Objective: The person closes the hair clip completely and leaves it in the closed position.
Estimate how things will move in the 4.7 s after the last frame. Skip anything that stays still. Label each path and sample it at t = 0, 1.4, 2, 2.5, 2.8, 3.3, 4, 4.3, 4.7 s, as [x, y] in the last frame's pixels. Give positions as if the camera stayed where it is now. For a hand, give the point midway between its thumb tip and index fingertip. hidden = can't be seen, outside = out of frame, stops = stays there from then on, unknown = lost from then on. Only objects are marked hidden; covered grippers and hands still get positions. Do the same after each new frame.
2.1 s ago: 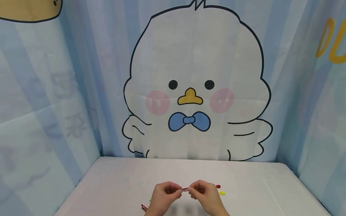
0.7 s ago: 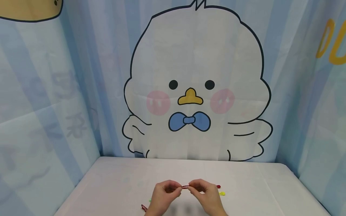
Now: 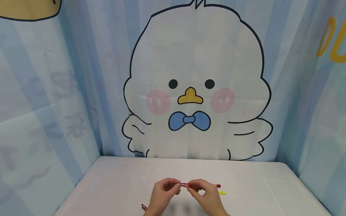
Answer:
red snap hair clip: [186, 185] [203, 179] [212, 185] [218, 189] [220, 192] [221, 197] stops
left hand: [181, 181] [163, 182] [150, 185] [146, 191] [145, 193] [145, 198] [145, 202] stops
right hand: [189, 185] [205, 180] [215, 185] [220, 189] [223, 191] [224, 195] stops

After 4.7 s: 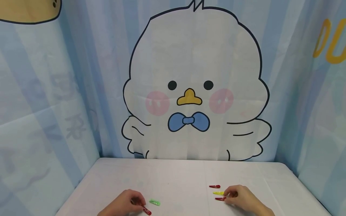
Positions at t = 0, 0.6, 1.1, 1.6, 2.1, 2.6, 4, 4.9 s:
red snap hair clip: [146, 211] [147, 209] [147, 204] [149, 197] [154, 191] [160, 188] [177, 185] [185, 190]
left hand: [145, 204] [146, 205] [145, 201] [146, 195] [151, 189] [157, 186] [173, 182] [180, 185]
right hand: [224, 196] [227, 192] [228, 188] [228, 183] [224, 179] [219, 178] [200, 181] [191, 184]

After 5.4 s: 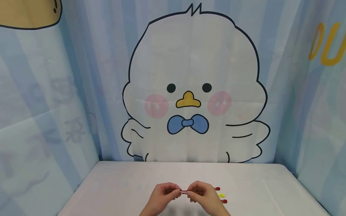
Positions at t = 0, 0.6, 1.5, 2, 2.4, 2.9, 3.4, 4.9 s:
red snap hair clip: [184, 192] [185, 189] [184, 190] [184, 189] [184, 189] [184, 190] [186, 190] [216, 198]
left hand: [181, 188] [182, 186] [181, 187] [182, 187] [180, 186] [180, 187] [178, 184] [156, 195]
right hand: [188, 189] [188, 186] [188, 186] [188, 186] [186, 186] [186, 188] [189, 188] [217, 196]

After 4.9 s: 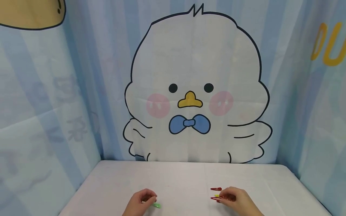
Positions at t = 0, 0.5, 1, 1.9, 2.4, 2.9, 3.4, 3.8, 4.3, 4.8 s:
red snap hair clip: [217, 199] [222, 205] [220, 208] stops
green snap hair clip: [156, 205] [156, 205] [156, 205] [156, 205] [156, 205] [156, 205] [157, 205] [157, 204] [162, 192] [170, 188]
left hand: [157, 195] [156, 199] [154, 202] [150, 197] [153, 199] [155, 200] [154, 202] [154, 200] [160, 189] [167, 184]
right hand: [219, 197] [223, 201] [222, 205] [224, 200] [222, 191] [216, 187] [212, 183] [209, 181] [206, 179] [199, 180]

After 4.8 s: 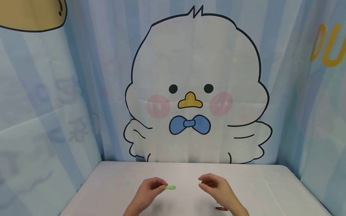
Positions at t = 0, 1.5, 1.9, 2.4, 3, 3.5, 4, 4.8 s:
green snap hair clip: [170, 187] [182, 189] [184, 188] [183, 189] [184, 188] [184, 190] [186, 190] [191, 181]
left hand: [167, 185] [180, 185] [181, 184] [180, 186] [181, 186] [181, 187] [181, 185] [166, 185]
right hand: [199, 180] [187, 186] [188, 185] [188, 186] [187, 186] [186, 189] [187, 189] [194, 182]

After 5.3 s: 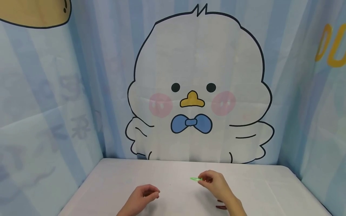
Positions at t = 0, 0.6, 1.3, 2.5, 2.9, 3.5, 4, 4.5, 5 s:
green snap hair clip: [196, 179] [201, 180] [201, 188] stops
red snap hair clip: hidden hidden hidden hidden hidden hidden [154, 211] [160, 194] [170, 185]
left hand: [160, 191] [157, 200] [156, 203] outside unknown
right hand: [199, 179] [204, 180] [205, 186] [205, 179] [206, 175] [208, 172] [210, 171] [209, 170] [205, 171]

